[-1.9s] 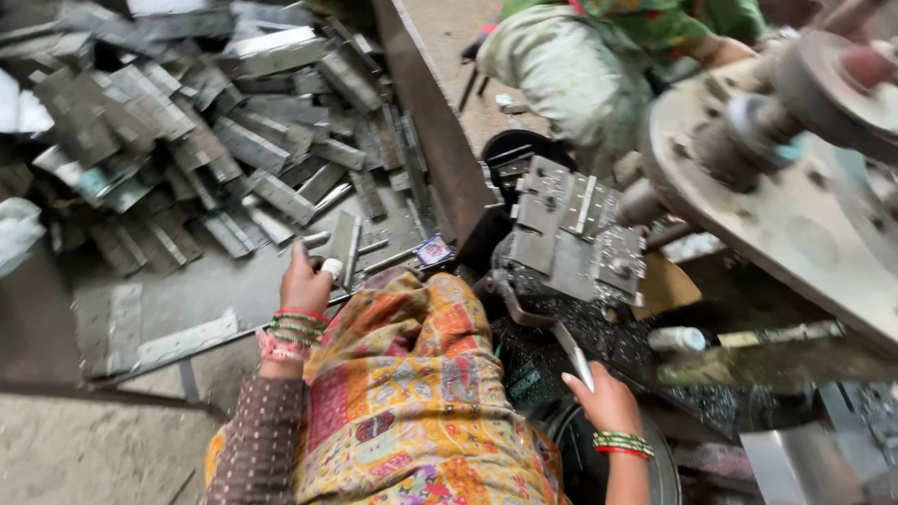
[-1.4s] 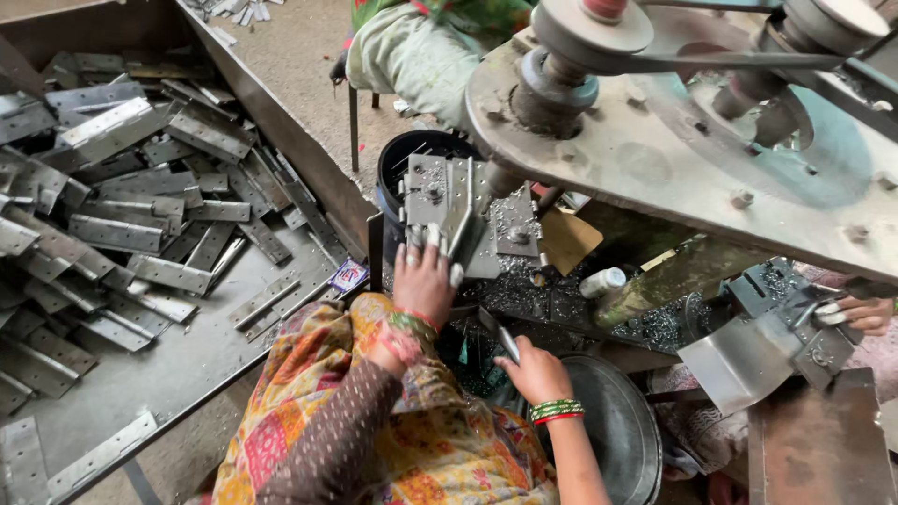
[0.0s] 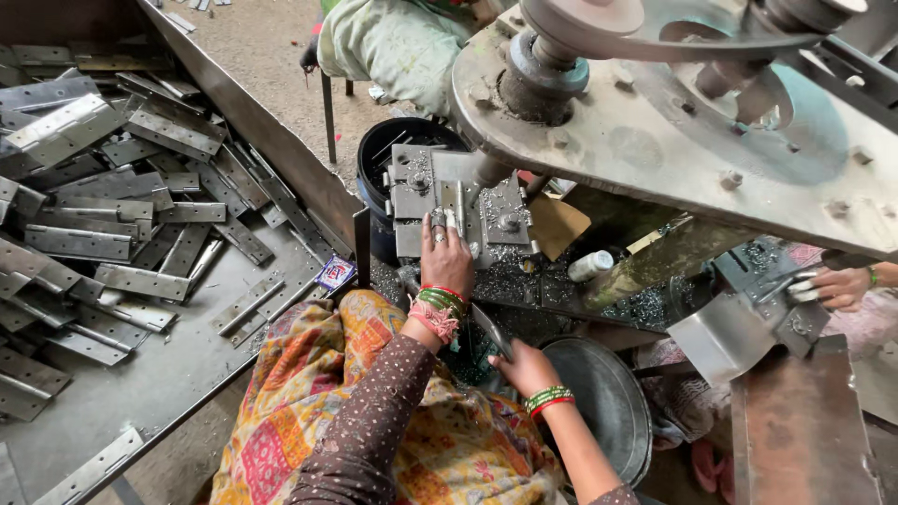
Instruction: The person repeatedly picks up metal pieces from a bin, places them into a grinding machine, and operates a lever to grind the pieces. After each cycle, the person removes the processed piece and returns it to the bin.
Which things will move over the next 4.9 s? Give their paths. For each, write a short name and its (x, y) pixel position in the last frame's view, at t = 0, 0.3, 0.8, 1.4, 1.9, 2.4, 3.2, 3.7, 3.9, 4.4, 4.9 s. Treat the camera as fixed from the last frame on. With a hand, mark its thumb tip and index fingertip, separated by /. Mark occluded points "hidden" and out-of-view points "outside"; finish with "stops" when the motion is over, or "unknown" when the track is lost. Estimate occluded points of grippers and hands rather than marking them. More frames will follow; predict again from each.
metal lever handle: (491, 331) (488, 330) (495, 320) (491, 324) (491, 318) (509, 329) (510, 325) (503, 324) (494, 329) (495, 319) (491, 334)
steel hinge: (457, 208) (455, 201) (464, 197) (455, 179) (458, 184) (504, 281) (437, 224) (465, 227) (465, 223) (462, 215) (460, 214)
left hand: (460, 247)/(451, 233) (459, 246)/(450, 228) (462, 242)/(456, 229) (455, 223)/(448, 207) (458, 237)/(451, 239) (494, 290)/(489, 276) (434, 242)/(427, 213) (480, 264)/(462, 241) (474, 259)/(460, 241) (462, 252)/(456, 230) (463, 249)/(456, 236)
right hand: (491, 357)/(513, 357) (490, 359)/(509, 364) (497, 351)/(519, 350) (493, 354)/(514, 354) (505, 336)/(522, 332) (538, 313)/(550, 304) (530, 318)/(543, 309) (521, 322)/(535, 314) (496, 350)/(521, 334) (496, 352)/(519, 348) (493, 358)/(515, 356)

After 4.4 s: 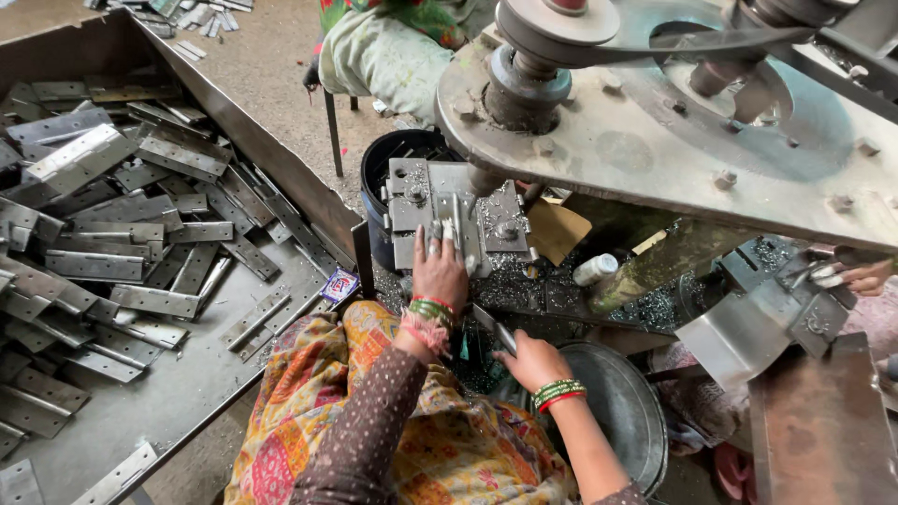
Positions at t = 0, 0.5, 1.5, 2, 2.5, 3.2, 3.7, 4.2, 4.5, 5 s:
metal lever handle: (494, 327) (491, 342) (490, 345) (493, 341) (507, 328) (493, 324) (486, 316) (498, 324) (495, 321) (491, 334)
steel hinge: (456, 224) (454, 224) (456, 199) (453, 180) stops
steel hinge: (154, 300) (154, 300) (154, 300) (154, 300) (154, 300) (128, 298) (285, 228) (432, 239) (447, 246) (457, 236)
left hand: (455, 262)/(449, 240) (456, 259)/(449, 246) (456, 247)/(450, 240) (451, 231)/(445, 228) (394, 275)/(388, 255) (161, 302)/(125, 310) (299, 262)/(272, 236) (423, 282)/(412, 235) (455, 292)/(439, 259) (458, 271)/(453, 257)
right hand: (497, 360)/(519, 355) (494, 366)/(516, 363) (490, 368)/(509, 371) (493, 364)/(515, 366) (518, 334)/(529, 327) (516, 335)/(525, 328) (506, 330)/(516, 325) (504, 333)/(517, 328) (504, 334)/(517, 329) (491, 365)/(511, 355)

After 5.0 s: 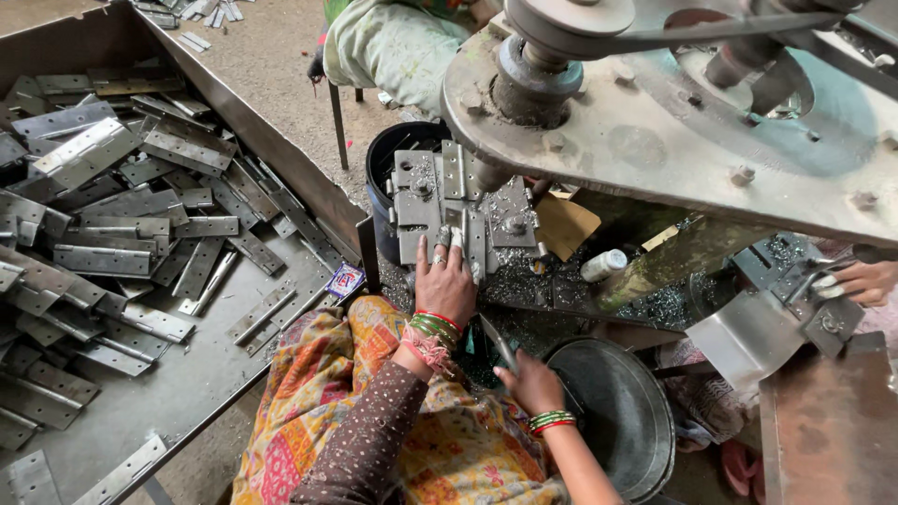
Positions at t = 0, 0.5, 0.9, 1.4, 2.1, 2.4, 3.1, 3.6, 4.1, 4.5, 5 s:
steel hinge: (464, 241) (457, 239) (466, 259) (461, 237) (454, 221) (459, 222) (458, 216) (455, 181) (473, 267) (489, 289) (428, 234)
left hand: (464, 277)/(459, 262) (473, 277)/(452, 244) (486, 293)/(459, 269) (475, 275)/(456, 255) (457, 256)/(449, 241) (459, 266)/(453, 253) (457, 263)/(453, 259) (451, 231)/(448, 234) (471, 302)/(468, 286) (462, 281)/(460, 266) (464, 248)/(462, 236)
right hand: (496, 373)/(517, 362) (502, 358)/(524, 347) (499, 360)/(526, 352) (497, 361)/(521, 359) (496, 363)/(518, 362) (495, 377)/(515, 375) (495, 379)/(516, 380) (491, 376)/(508, 378) (531, 320)/(544, 311) stops

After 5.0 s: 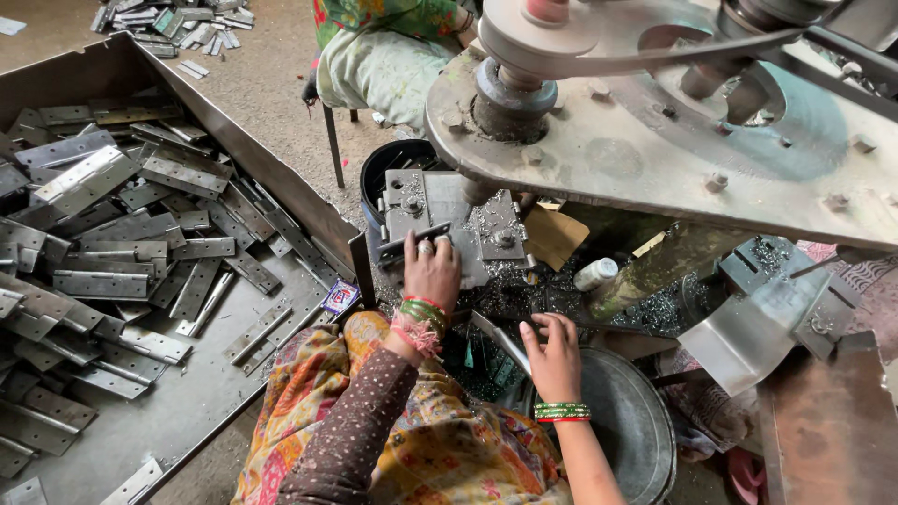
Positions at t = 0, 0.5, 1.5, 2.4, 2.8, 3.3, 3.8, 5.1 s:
metal lever handle: (501, 339) (502, 339) (493, 333) (488, 347) (493, 343) (492, 351) (491, 352) (513, 324)
steel hinge: (417, 241) (431, 245) (457, 246) (449, 229) (452, 231) (452, 212) (451, 192) (454, 194)
steel hinge: (194, 289) (194, 289) (194, 289) (194, 289) (194, 289) (194, 289) (194, 289) (168, 328)
shiny folded steel hinge: (209, 303) (209, 303) (209, 303) (209, 303) (209, 303) (209, 303) (209, 303) (182, 300)
left hand: (453, 254)/(450, 242) (446, 279)/(418, 245) (455, 284)/(450, 266) (448, 263)/(442, 247) (450, 263)/(446, 249) (451, 260)/(447, 244) (447, 240)/(442, 234) (187, 332)/(181, 327)
right hand: (523, 327)/(535, 318) (521, 327)/(534, 318) (497, 363)/(519, 354) (492, 371)/(513, 368) (493, 370)/(517, 364) (492, 378)/(513, 375) (491, 378)/(508, 376) (540, 322)/(548, 316)

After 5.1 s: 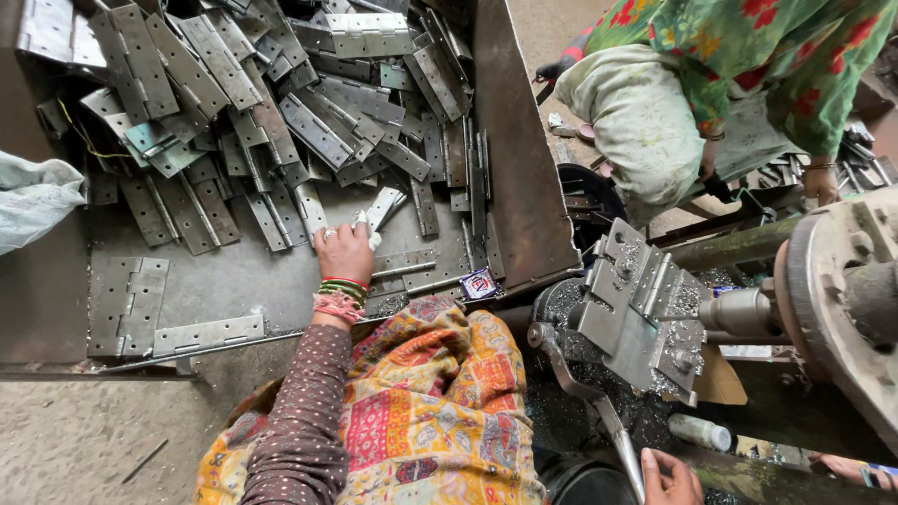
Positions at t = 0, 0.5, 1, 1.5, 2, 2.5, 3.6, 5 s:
metal lever handle: (615, 428) (615, 435) (623, 439) (632, 440) (633, 448) (630, 443) (601, 429) (580, 443)
steel hinge: (355, 224) (376, 233) (682, 337) (676, 363) (664, 350) (671, 371) (679, 340) (690, 319)
shiny folded steel hinge: (380, 210) (385, 221) (404, 237) stops
left hand: (360, 235)/(358, 227) (374, 246)/(363, 234) (579, 326)/(612, 310) (596, 368)/(619, 336) (600, 328)/(610, 306) (614, 401)/(620, 358) (627, 356)/(627, 338) (638, 339)/(635, 318)
right hand: (646, 449)/(655, 448) (639, 451)/(646, 451) (642, 461)/(648, 461) (641, 459)/(650, 461) (638, 458)/(648, 462) (637, 459)/(647, 462) (588, 461)/(607, 472) (569, 465)/(579, 480)

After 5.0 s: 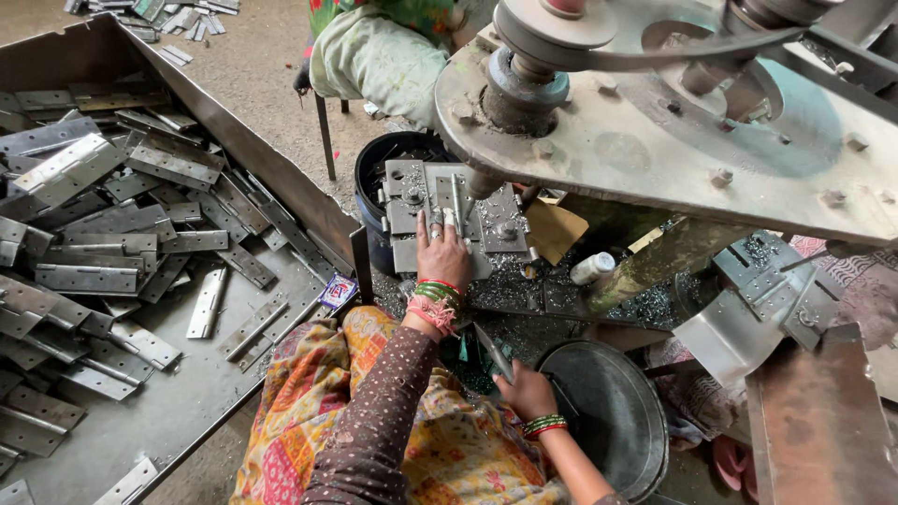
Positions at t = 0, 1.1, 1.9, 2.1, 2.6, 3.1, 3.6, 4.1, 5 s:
metal lever handle: (492, 351) (502, 332) (505, 337) (505, 336) (507, 338) (497, 340) (497, 327) (495, 343) (492, 350)
steel hinge: (456, 203) (463, 240) (439, 231) (408, 252) (437, 243) (464, 236) (458, 224) (456, 227) (449, 190)
left hand: (458, 243)/(449, 227) (466, 285)/(463, 276) (438, 245)/(432, 230) (454, 246)/(449, 232) (441, 282)/(423, 248) (469, 274)/(457, 252) (459, 260)/(452, 242) (462, 260)/(452, 247) (450, 238)/(443, 231)
right hand: (493, 373)/(511, 378) (524, 323)/(533, 321) (532, 327)/(538, 324) (532, 327)/(538, 326) (531, 327)/(537, 325) (501, 354)/(520, 353) (499, 359)/(522, 355) (497, 367)/(520, 362) (494, 374)/(513, 375)

